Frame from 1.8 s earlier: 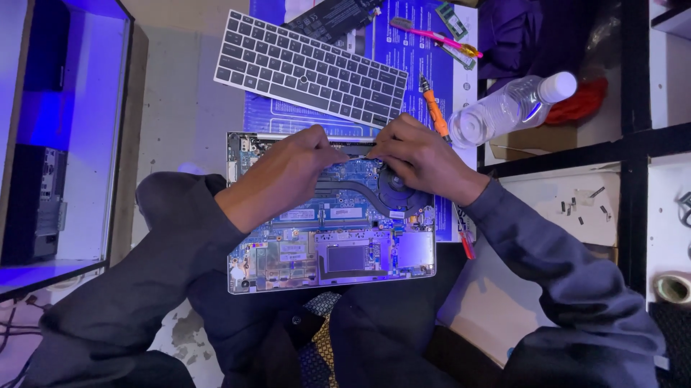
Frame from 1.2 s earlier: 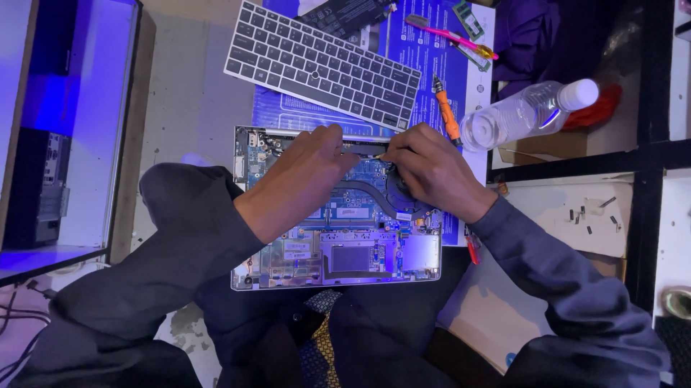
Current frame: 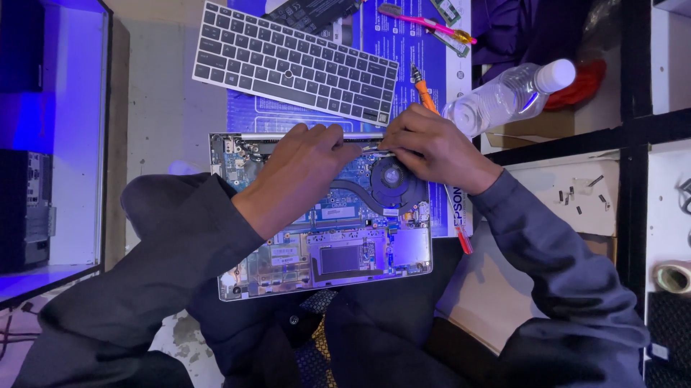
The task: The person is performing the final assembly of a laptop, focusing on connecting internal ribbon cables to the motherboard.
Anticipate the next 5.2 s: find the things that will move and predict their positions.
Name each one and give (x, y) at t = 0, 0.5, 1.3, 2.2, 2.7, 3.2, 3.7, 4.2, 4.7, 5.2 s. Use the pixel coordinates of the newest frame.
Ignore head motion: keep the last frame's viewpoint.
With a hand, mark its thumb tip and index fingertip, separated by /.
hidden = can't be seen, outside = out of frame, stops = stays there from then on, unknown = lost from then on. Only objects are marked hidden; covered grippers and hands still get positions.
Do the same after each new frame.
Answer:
black display cable with flat connector: (368, 151) (368, 150) (359, 153) (349, 154) (344, 154) (343, 153) (338, 155) (334, 144) (327, 140) (308, 157)
left hand: (332, 158)/(351, 156) (349, 153)/(350, 157) (342, 152)/(340, 156) (333, 152)/(330, 151) (327, 160)/(328, 164) (328, 164)/(329, 166) (326, 161)/(328, 157) (325, 156)/(327, 150) (323, 151)/(318, 147) (297, 166)/(304, 152)
right hand: (388, 144)/(385, 147) (384, 149)/(382, 147) (378, 158)/(376, 155) (371, 162)/(366, 159) (365, 161)/(355, 157) (361, 165)/(352, 159) (348, 164)/(353, 160) (344, 148)/(342, 146) (343, 154)/(341, 149) (324, 162)/(324, 153)

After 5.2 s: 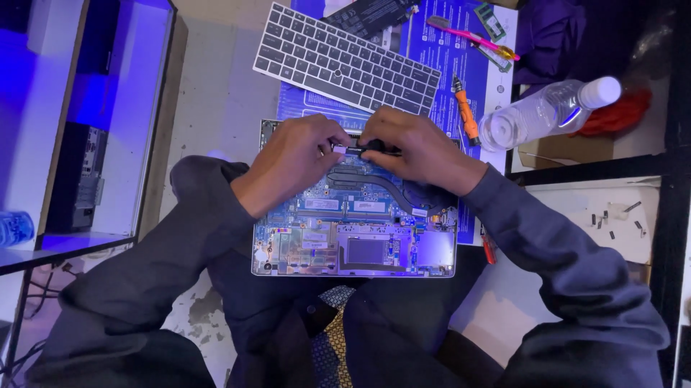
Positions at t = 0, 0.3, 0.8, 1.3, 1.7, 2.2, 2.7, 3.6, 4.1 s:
left hand: (337, 157)/(345, 145) (337, 157)/(340, 148) (342, 155)/(338, 154) (333, 149)/(327, 142) (338, 145)/(338, 143) (339, 146)/(339, 147) (339, 147)/(334, 147) (296, 138)/(300, 126) (295, 139)/(301, 126)
right hand: (361, 156)/(363, 147) (351, 158)/(353, 150) (358, 153)/(360, 154) (350, 155)/(350, 146) (349, 149)/(353, 145) (353, 156)/(347, 144) (350, 156)/(350, 147) (345, 152)/(345, 147) (346, 154)/(345, 148)

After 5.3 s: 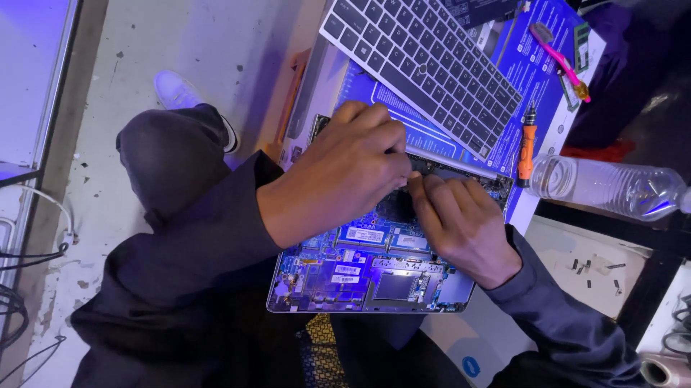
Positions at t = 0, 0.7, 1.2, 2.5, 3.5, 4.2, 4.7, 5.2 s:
black display cable with flat connector: (411, 177) (426, 186) (426, 188) (424, 184) (484, 214) (482, 198) (487, 184) (500, 187)
left hand: (412, 172)/(398, 175) (415, 179)/(399, 180) (416, 188)/(406, 187) (421, 197)/(408, 189) (427, 211)/(433, 192) (447, 214)/(452, 202) (476, 189)/(478, 188) (485, 188)/(485, 183)
right hand: (415, 181)/(414, 177) (434, 195)/(436, 188) (439, 198)/(440, 196) (434, 198)/(430, 192) (571, 264)/(571, 249) (517, 206)/(519, 202) (492, 189)/(501, 186) (515, 197)/(508, 199)

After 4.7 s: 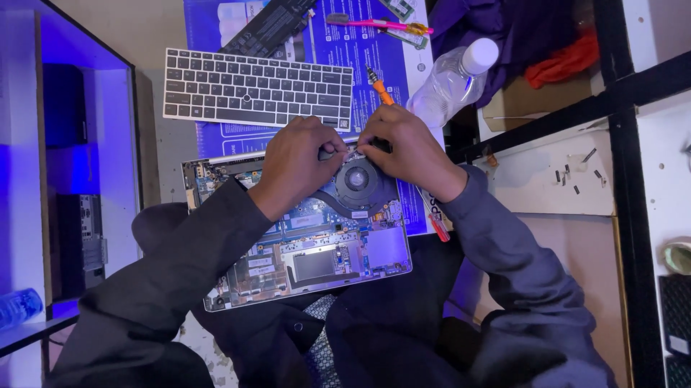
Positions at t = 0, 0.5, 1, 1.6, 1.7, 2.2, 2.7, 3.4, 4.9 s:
black display cable with flat connector: (351, 149) (356, 146) (355, 149) (359, 146) (360, 145) (369, 144) (368, 146) (290, 172) (290, 172)
left hand: (341, 157)/(337, 156) (341, 153)/(340, 149) (347, 150)/(339, 148) (343, 148)/(335, 147) (344, 146)/(338, 145) (353, 149)/(359, 152) (356, 150)/(359, 151) (339, 157)/(342, 154) (296, 197)/(300, 191)
right hand: (361, 151)/(362, 144) (371, 146)/(367, 151) (366, 145)/(368, 151) (371, 149)/(371, 156) (379, 148)/(372, 152) (386, 149)/(378, 151) (381, 152)/(376, 152) (402, 162)/(400, 151) (427, 192)/(431, 184)

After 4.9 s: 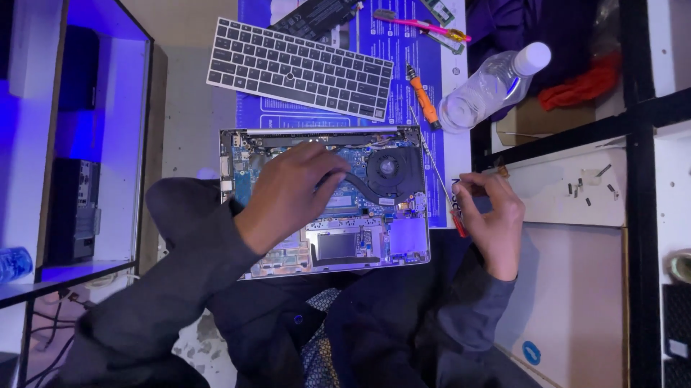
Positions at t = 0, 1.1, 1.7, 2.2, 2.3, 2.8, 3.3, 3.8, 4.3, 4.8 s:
left hand: (339, 175)/(343, 170) (314, 123)/(318, 122) (195, 235)/(196, 230) (206, 233)/(212, 225) (205, 238)/(213, 230) (205, 248)/(213, 239) (219, 253)/(218, 234) (223, 256)/(229, 229) stops
right hand: (457, 186)/(462, 180) (457, 179)/(459, 172) (455, 188)/(463, 183) (446, 194)/(453, 190) (445, 195)/(453, 191) (447, 204)/(455, 193) (441, 209)/(450, 194) (438, 208)/(449, 192) stops

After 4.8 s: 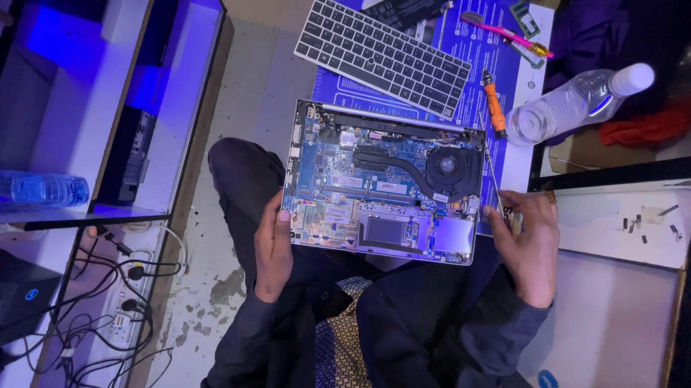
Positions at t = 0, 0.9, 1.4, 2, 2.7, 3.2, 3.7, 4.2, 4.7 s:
left hand: (281, 214)/(288, 189) (286, 234)/(276, 197) (297, 241)/(277, 204) (290, 206)/(282, 185) (285, 197)/(283, 183) (282, 197)/(287, 190) (281, 201)/(278, 198) (286, 199)/(288, 201) (288, 199)/(284, 196)
right hand: (488, 208)/(502, 194) (361, 258)/(371, 246) (379, 259)/(375, 244) (383, 257)/(377, 246) (316, 237)/(321, 228) (298, 206)/(298, 202) (297, 207)/(297, 204) (302, 205)/(302, 202) (302, 205)/(304, 199)

